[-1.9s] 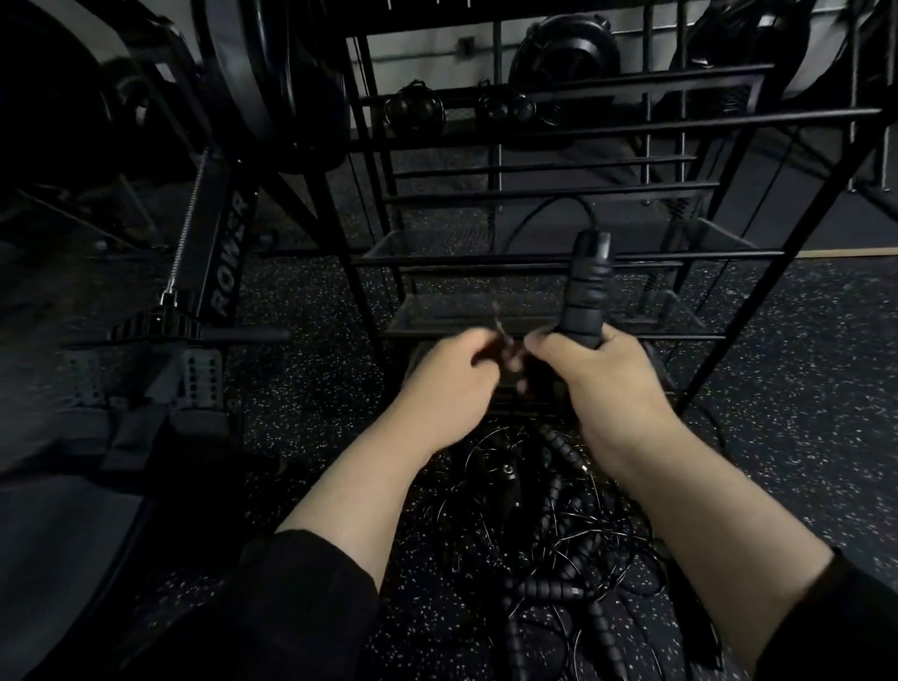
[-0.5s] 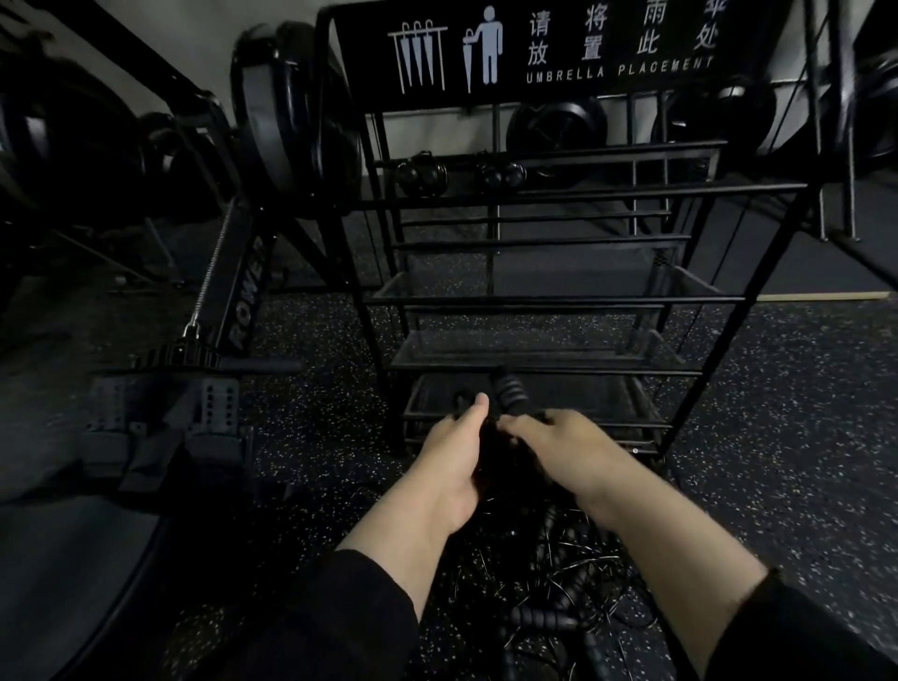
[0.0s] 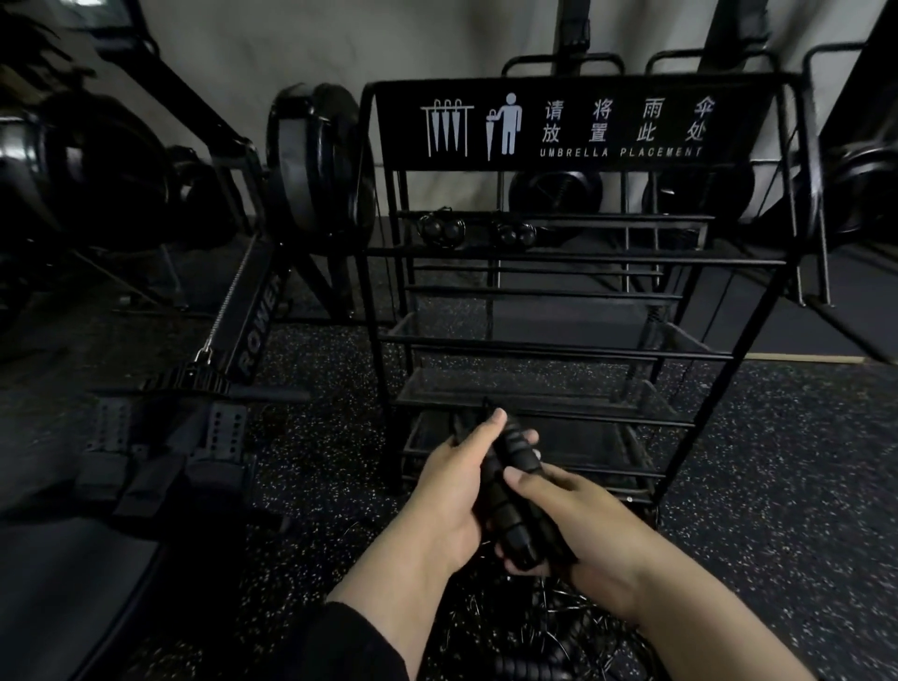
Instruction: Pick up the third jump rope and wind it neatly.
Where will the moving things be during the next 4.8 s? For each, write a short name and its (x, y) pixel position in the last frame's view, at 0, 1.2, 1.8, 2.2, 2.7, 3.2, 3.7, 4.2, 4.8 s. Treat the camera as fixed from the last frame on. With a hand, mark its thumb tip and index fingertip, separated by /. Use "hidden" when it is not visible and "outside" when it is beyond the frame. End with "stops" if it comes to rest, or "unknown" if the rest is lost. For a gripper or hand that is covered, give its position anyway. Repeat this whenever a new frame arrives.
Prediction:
black jump rope with ribbed foam handles: (515, 491) (540, 431) (568, 417) (549, 416) (558, 492) (534, 494) (557, 421) (567, 427) (546, 506)
left hand: (509, 418)/(524, 439) (489, 358)/(503, 392) (506, 385)/(530, 403) (512, 432)/(501, 461) (525, 481)/(512, 476) (542, 455)/(530, 456) (518, 420)/(511, 437) (520, 440)/(503, 473) (542, 436)/(527, 451)
right hand: (504, 468)/(488, 476) (560, 407)/(506, 429) (589, 401)/(521, 411) (558, 422)/(538, 422) (543, 511)/(539, 506) (574, 500)/(541, 506) (581, 427)/(553, 439) (567, 438)/(573, 433) (573, 493)/(549, 523)

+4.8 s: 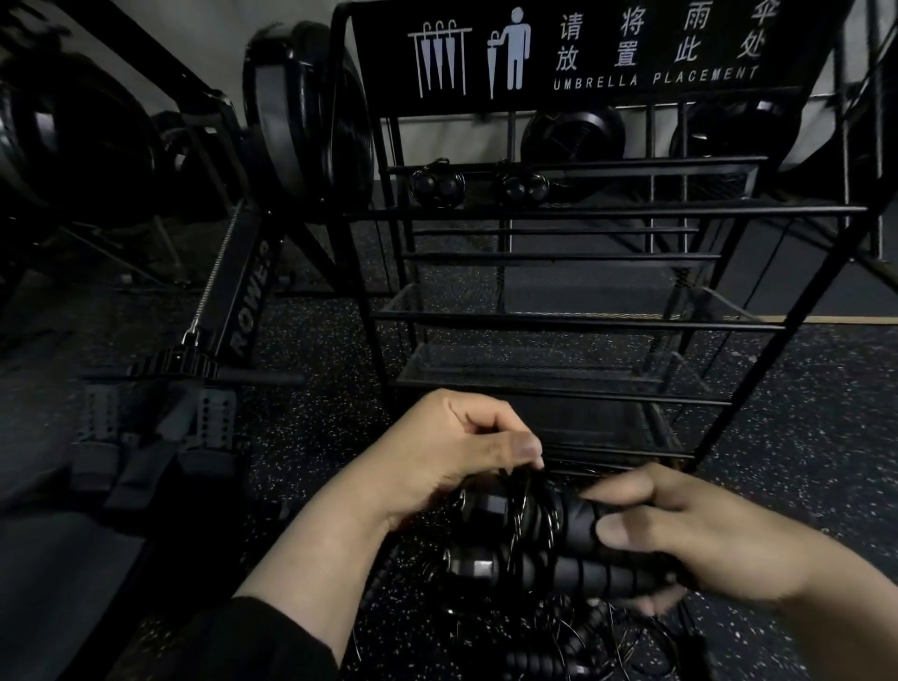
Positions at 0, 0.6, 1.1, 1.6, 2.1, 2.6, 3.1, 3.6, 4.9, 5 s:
black jump rope with ribbed foam handles: (558, 541) (579, 414) (573, 417) (577, 433) (554, 531) (545, 478) (574, 388) (578, 437) (574, 393) (573, 394)
left hand: (553, 447)/(534, 465) (543, 430)/(569, 479) (528, 437)/(529, 482) (533, 463)/(533, 481) (547, 498)/(523, 484) (518, 439)/(528, 506) (535, 423)/(548, 444) (546, 451)/(542, 472) (560, 445)/(568, 447) (581, 426)/(567, 441)
right hand: (594, 532)/(562, 554) (623, 419)/(555, 427) (604, 417)/(586, 436) (596, 443)/(599, 443) (572, 553)/(562, 539) (618, 512)/(597, 473) (612, 408)/(603, 409) (584, 463)/(597, 446) (594, 442)/(611, 404) (582, 454)/(598, 412)

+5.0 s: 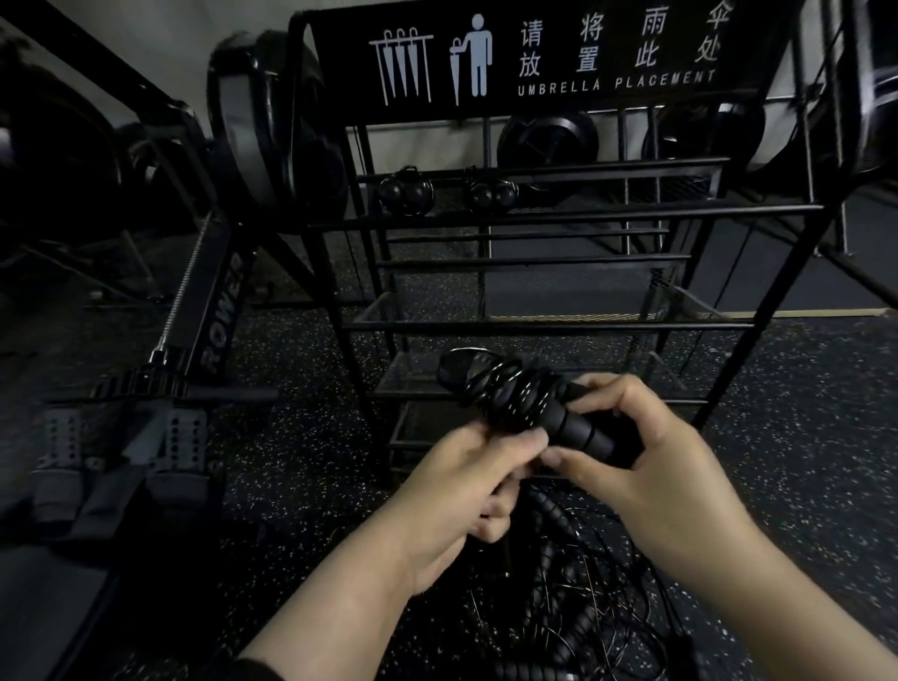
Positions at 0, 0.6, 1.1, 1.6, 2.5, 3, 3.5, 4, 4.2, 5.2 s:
black jump rope with ribbed foam handles: (539, 404) (529, 410) (511, 406) (512, 411) (530, 401) (539, 482) (497, 568) (546, 384) (534, 394) (546, 450)
left hand: (548, 436)/(535, 452) (543, 413)/(535, 445) (547, 418)/(536, 452) (546, 431)/(553, 458) (542, 449)/(528, 469) (509, 490)/(492, 479) (521, 509)/(507, 494) (495, 428)/(495, 452) (529, 447)/(503, 467) (554, 445)/(562, 476)
right hand: (548, 466)/(563, 422) (588, 403)/(528, 438) (549, 428)/(548, 371) (539, 454)/(521, 428) (547, 447)/(536, 413) (571, 517)/(536, 456) (569, 591)/(499, 545) (572, 443)/(551, 398) (565, 442)/(550, 388) (539, 495)/(534, 415)

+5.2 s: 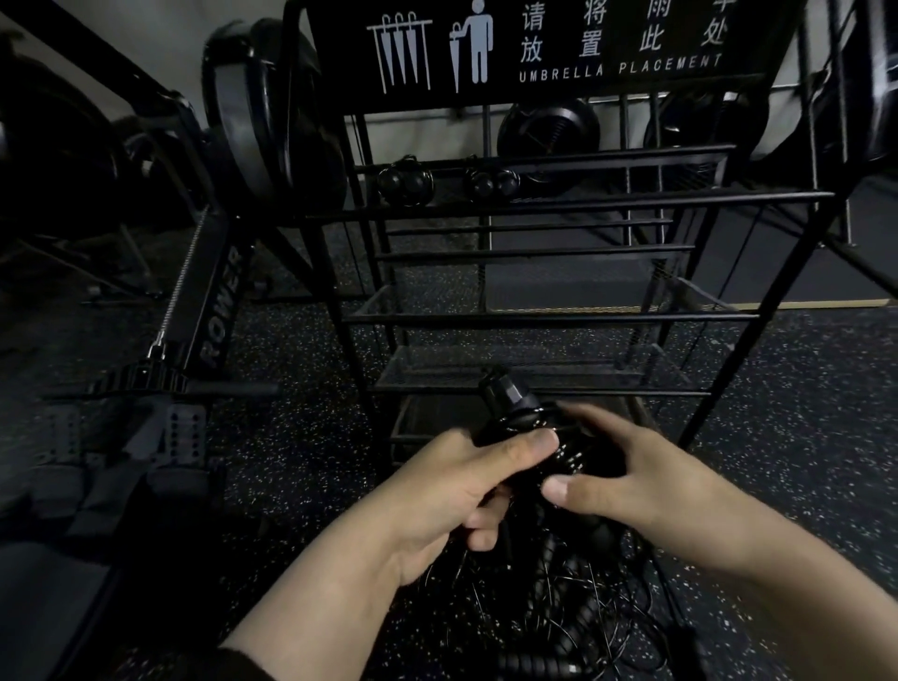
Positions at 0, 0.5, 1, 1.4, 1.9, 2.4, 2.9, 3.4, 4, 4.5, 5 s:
black jump rope with ribbed foam handles: (550, 442) (550, 439) (569, 416) (584, 414) (571, 426) (559, 428) (554, 434) (553, 455) (560, 455) (558, 451) (551, 430)
left hand: (558, 437)/(566, 469) (566, 452)/(548, 495) (523, 405)/(553, 420) (557, 434)/(538, 353) (552, 425)/(533, 366) (534, 409)/(533, 360) (546, 421)/(548, 377) (532, 429)/(546, 389) (539, 433)/(567, 411) (554, 448)/(566, 427) (535, 429)/(540, 436)
right hand: (543, 488)/(537, 407) (520, 499)/(551, 402) (547, 433)/(567, 387) (565, 423)/(578, 381) (556, 455)/(562, 380) (579, 435)/(570, 409) (572, 430)/(564, 418) (564, 436)/(560, 434) (573, 424)/(567, 425) (570, 424)/(567, 423) (558, 424)/(555, 413)

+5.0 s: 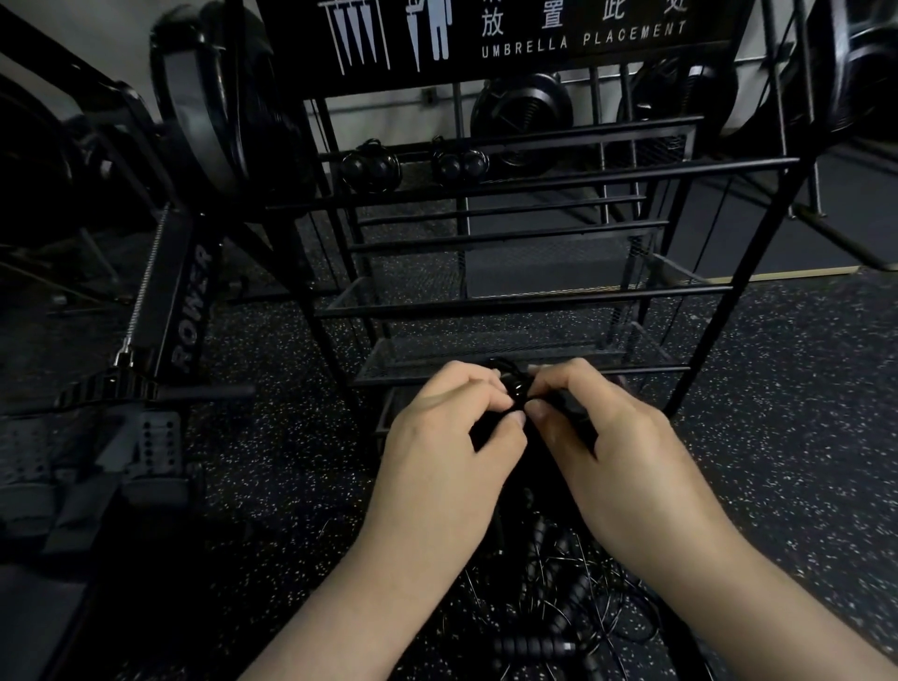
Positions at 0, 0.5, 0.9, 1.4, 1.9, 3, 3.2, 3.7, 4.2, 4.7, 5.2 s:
black jump rope with ribbed foam handles: (525, 414) (518, 403) (527, 397) (540, 396) (524, 392) (521, 377) (521, 376) (529, 380) (531, 389) (522, 402) (526, 382)
left hand: (510, 414)/(515, 421) (482, 392)/(500, 391) (485, 393)/(512, 393) (504, 400)/(526, 423) (515, 410)/(513, 415) (507, 395)/(509, 396) (508, 394)/(521, 396) (505, 396)/(527, 414) (517, 404)/(496, 394) (521, 408)/(517, 377) (512, 386)/(456, 330)
right hand: (531, 408)/(528, 397) (513, 424)/(506, 392) (522, 412)/(515, 377) (531, 413)/(529, 402) (519, 418)/(520, 399) (520, 432)/(509, 406) (524, 421)/(521, 401) (519, 423)/(525, 401) (527, 416)/(537, 430) (535, 423)/(541, 430) (542, 422)/(556, 435)

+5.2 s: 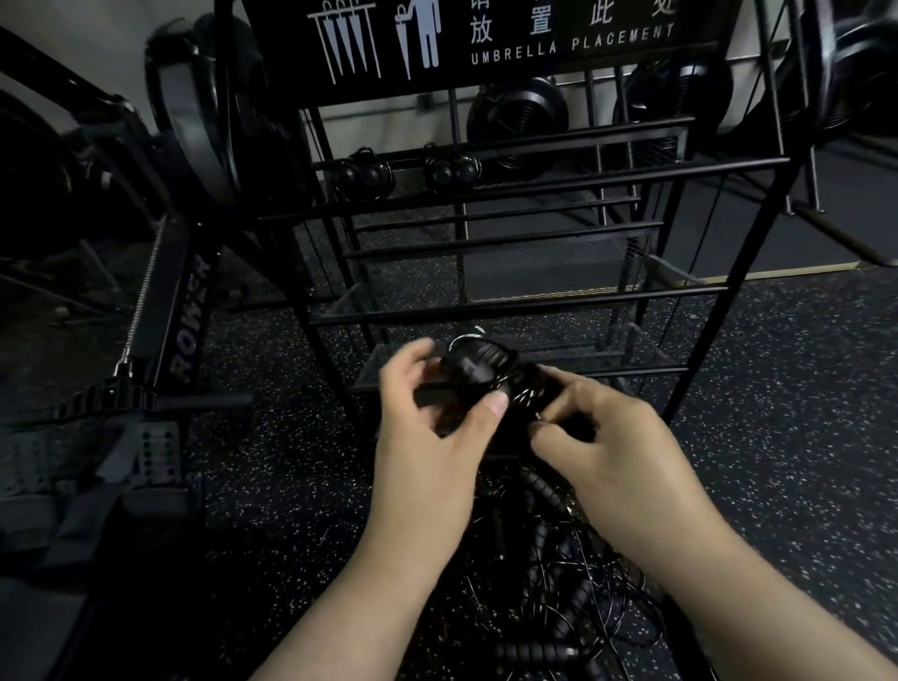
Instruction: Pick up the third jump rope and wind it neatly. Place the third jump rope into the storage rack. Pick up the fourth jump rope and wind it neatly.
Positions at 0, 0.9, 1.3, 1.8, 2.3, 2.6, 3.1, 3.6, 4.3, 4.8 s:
black jump rope with ribbed foam handles: (514, 390) (461, 412) (479, 295) (511, 124) (512, 155) (505, 156) stops
black jump rope with dark handles: (681, 640) (681, 640) (681, 640) (681, 640) (681, 640) (681, 640) (681, 640) (681, 640) (674, 619) (640, 538)
left hand: (502, 393)/(445, 338) (426, 347)/(479, 374) (416, 279)/(436, 304) (380, 259)/(403, 265) (397, 260)/(418, 266) (401, 263)/(422, 271) (521, 372)/(529, 413) (528, 514)/(517, 535) (551, 532)/(542, 552) (556, 523)/(554, 543)
right hand: (533, 429)/(547, 442) (500, 430)/(481, 417) (535, 318)/(517, 312) (531, 113)/(542, 124) (542, 145)/(550, 159) (554, 112)/(567, 140) (502, 410)/(497, 403) (677, 604)/(676, 628) (689, 640)/(675, 630) (667, 561)/(675, 547)

